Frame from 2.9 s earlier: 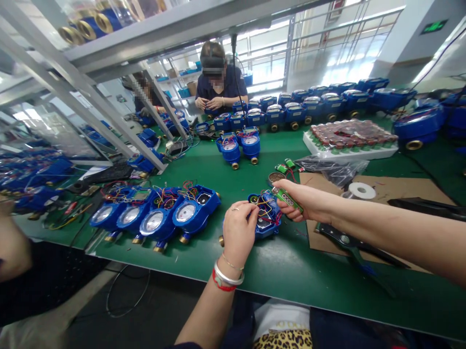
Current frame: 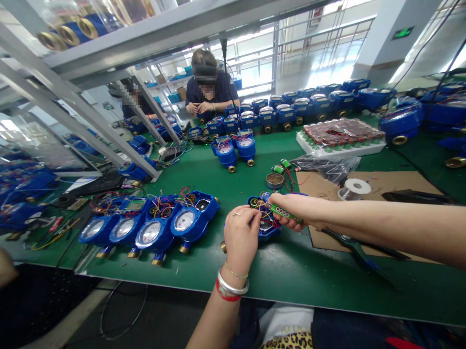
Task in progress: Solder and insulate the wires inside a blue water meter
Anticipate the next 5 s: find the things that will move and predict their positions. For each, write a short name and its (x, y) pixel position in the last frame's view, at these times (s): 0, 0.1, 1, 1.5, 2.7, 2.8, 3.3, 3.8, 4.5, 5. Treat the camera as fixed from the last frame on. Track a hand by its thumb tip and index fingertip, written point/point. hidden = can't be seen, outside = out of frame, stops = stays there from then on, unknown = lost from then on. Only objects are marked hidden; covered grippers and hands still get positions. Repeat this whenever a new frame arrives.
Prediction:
green lighter: (282, 212) (282, 212) (283, 211) (282, 211) (282, 208) (282, 207) (283, 210) (299, 199) (315, 186) (315, 186)
left hand: (259, 214)/(262, 216) (259, 215)/(262, 215) (259, 215)/(262, 216) (259, 214)/(261, 215) (259, 215)/(262, 217) (259, 214)/(262, 216) (259, 215)/(261, 216) (259, 214)/(261, 216) (260, 214)/(260, 210) (261, 200)/(263, 203)
right hand: (266, 201)/(276, 217) (267, 201)/(276, 217) (268, 201)/(277, 217) (268, 201)/(277, 218) (270, 199)/(276, 213) (270, 198)/(276, 212) (268, 199)/(277, 215) (299, 185)/(306, 193) (266, 200)/(265, 200) (265, 199)/(265, 200)

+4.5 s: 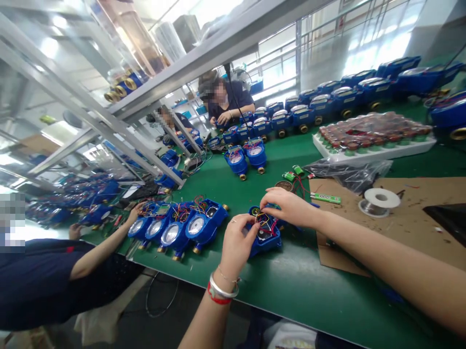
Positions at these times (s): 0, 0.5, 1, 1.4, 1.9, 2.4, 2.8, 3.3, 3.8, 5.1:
left hand: (257, 225)/(257, 221) (257, 212)/(259, 215) (256, 213)/(259, 210) (258, 213)/(262, 217) (257, 213)/(263, 221) (257, 212)/(264, 223) (253, 210)/(262, 221) (258, 212)/(263, 220) (255, 212)/(262, 222) (260, 215)/(249, 202)
right hand: (263, 211)/(262, 211) (262, 211)/(262, 212) (270, 197)/(259, 198) (264, 209)/(262, 209) (267, 201)/(264, 208) (265, 212)/(263, 213) (267, 204)/(264, 210) (263, 210)/(264, 214) (269, 199)/(263, 207) (267, 214)/(267, 217)

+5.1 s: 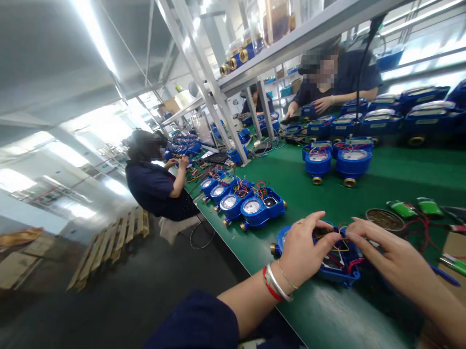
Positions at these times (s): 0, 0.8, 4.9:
bunch of colored meter wires: (338, 248) (335, 245) (307, 228)
left hand: (343, 238)/(330, 215) (330, 234)/(327, 210) (214, 189)/(209, 178)
right hand: (351, 241)/(347, 244) (360, 231)/(342, 227) unknown

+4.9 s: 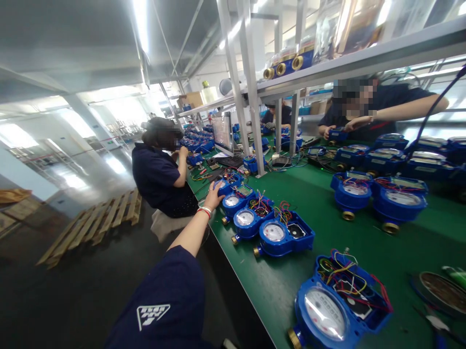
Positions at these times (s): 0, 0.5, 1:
left hand: (225, 196)/(222, 182) (234, 203)/(231, 189) (275, 252)/(281, 230)

